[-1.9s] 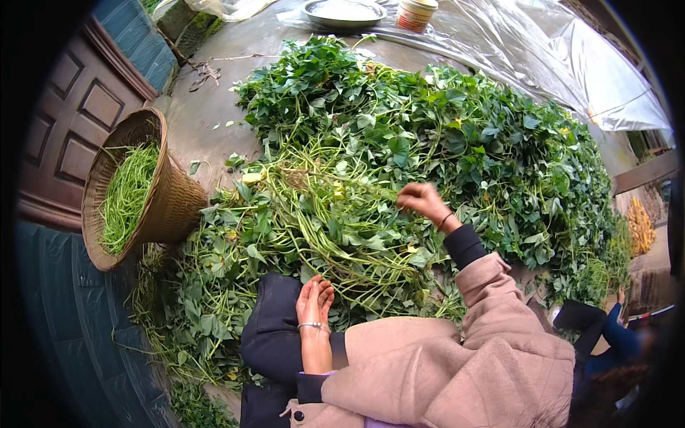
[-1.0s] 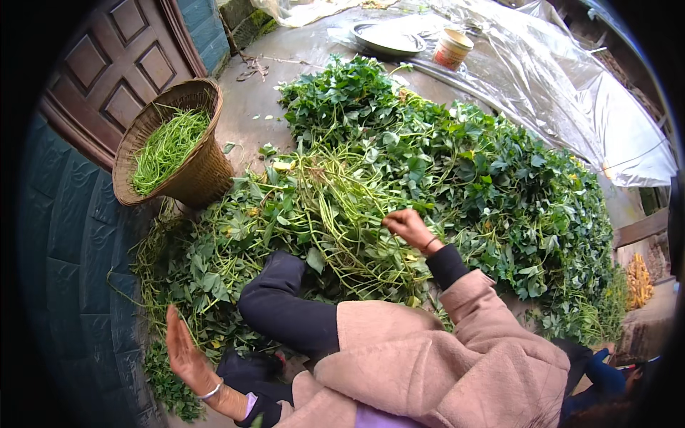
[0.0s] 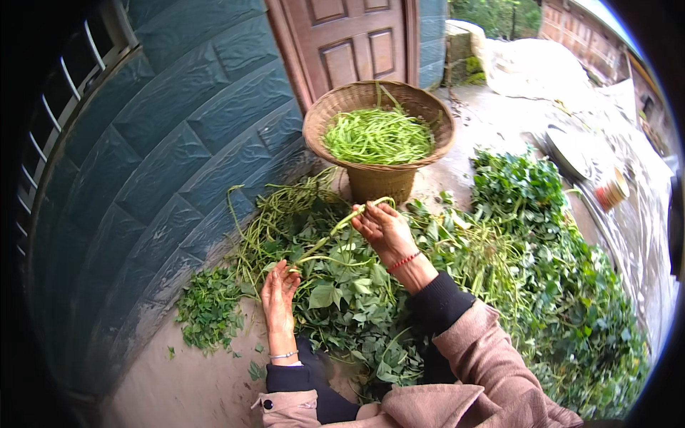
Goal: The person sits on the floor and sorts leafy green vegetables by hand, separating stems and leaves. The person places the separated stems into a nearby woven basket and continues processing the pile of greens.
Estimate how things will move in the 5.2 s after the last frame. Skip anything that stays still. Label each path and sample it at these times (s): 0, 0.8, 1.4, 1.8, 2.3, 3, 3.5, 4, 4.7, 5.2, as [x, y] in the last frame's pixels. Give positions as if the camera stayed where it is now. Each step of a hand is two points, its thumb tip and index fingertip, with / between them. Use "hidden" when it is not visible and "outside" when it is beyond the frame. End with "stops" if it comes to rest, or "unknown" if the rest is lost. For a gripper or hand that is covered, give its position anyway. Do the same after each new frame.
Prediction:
long leafy green vine: [340, 226] [315, 264] [323, 244] [313, 274] [321, 256] [338, 264] [324, 259] [333, 246] [330, 272] [330, 263]
bunch of green leaf stalks: hidden hidden [301, 316] [304, 315] [310, 309] [322, 321] [315, 320] [319, 318] [309, 309] [313, 313]
left hand: [276, 273]/[283, 263] [287, 278]/[292, 278] [265, 278]/[272, 279] [287, 279]/[291, 280] [286, 276]/[296, 280] [315, 286]/[320, 293] [303, 289]/[309, 292] [303, 287]/[316, 287] [309, 284]/[317, 284] [305, 283]/[315, 281]
right hand: [371, 204]/[372, 207] [329, 253]/[332, 237] [328, 244]/[335, 259] [316, 274]/[331, 278] [325, 257]/[334, 270] [342, 267]/[345, 263] [319, 271]/[321, 265] [331, 253]/[340, 253] [328, 275]/[312, 253] [329, 261]/[320, 249]

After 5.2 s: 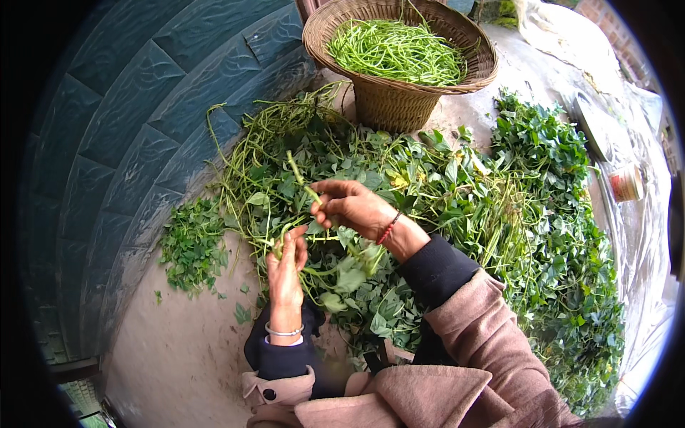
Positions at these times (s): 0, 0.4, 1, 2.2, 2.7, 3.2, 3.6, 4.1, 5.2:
long leafy green vine: [323, 208] [319, 210] [319, 220] [301, 238] [366, 184] [331, 206] [345, 190] [299, 243] [320, 212]
bunch of green leaf stalks: [300, 273] [301, 269] [287, 270] [294, 266] [267, 270] [286, 265] [289, 270] [269, 271] [276, 270]
left hand: [290, 234]/[303, 229] [308, 240]/[316, 239] [280, 231]/[282, 233] [293, 241]/[299, 242] [271, 241]/[273, 240] [284, 240]/[294, 240] [288, 243]/[299, 248] [236, 242]/[245, 237] [259, 239]/[266, 237]
right hand: [322, 205]/[312, 187] [318, 193]/[330, 192] [319, 220]/[319, 233] [333, 196]/[336, 192] [348, 174]/[349, 177] [313, 217]/[318, 201] [324, 191]/[326, 173] [299, 247]/[299, 243] [323, 206]/[309, 188]

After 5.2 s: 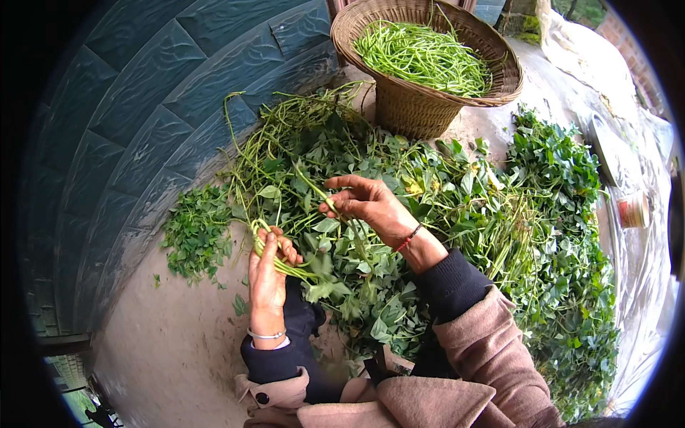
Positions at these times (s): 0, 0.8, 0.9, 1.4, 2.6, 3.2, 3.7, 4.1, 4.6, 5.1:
long leafy green vine: [337, 212] [316, 229] [315, 232] [364, 212] [336, 245] [334, 231] [333, 240] [338, 246] [338, 226] [332, 216]
bunch of green leaf stalks: [286, 266] [309, 272] [312, 271] [286, 278] [301, 258] [315, 274] [311, 269] [311, 263] [314, 280] [318, 283]
left hand: [271, 233]/[279, 232] [311, 240]/[311, 238] [311, 239]/[312, 239] [268, 240]/[275, 240] [317, 245]/[314, 239] [314, 240]/[317, 244] [329, 253]/[325, 246] [326, 249]/[322, 241] [321, 246]/[324, 248] [326, 252]/[323, 253]
right hand: [342, 206]/[328, 186] [338, 213]/[337, 208] [323, 234]/[323, 228] [366, 198]/[364, 198] [333, 241]/[329, 223] [329, 221]/[331, 216] [326, 225]/[330, 223] [330, 233]/[332, 233] [333, 210]/[340, 212] [328, 212]/[336, 210]

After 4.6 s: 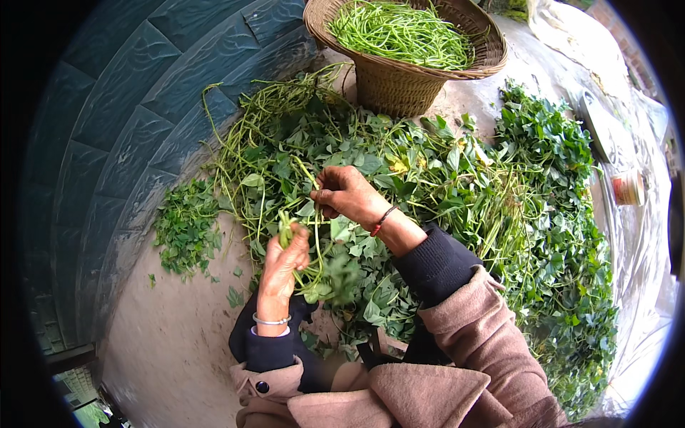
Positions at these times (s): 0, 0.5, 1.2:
long leafy green vine: [318, 209] [311, 199] [340, 168]
bunch of green leaf stalks: [296, 265] [302, 268] [279, 265]
left hand: [301, 230]/[306, 232] [308, 236]/[305, 237] [234, 236]/[239, 229]
right hand: [312, 193]/[319, 194] [306, 195]/[314, 193] [336, 165]/[347, 139]

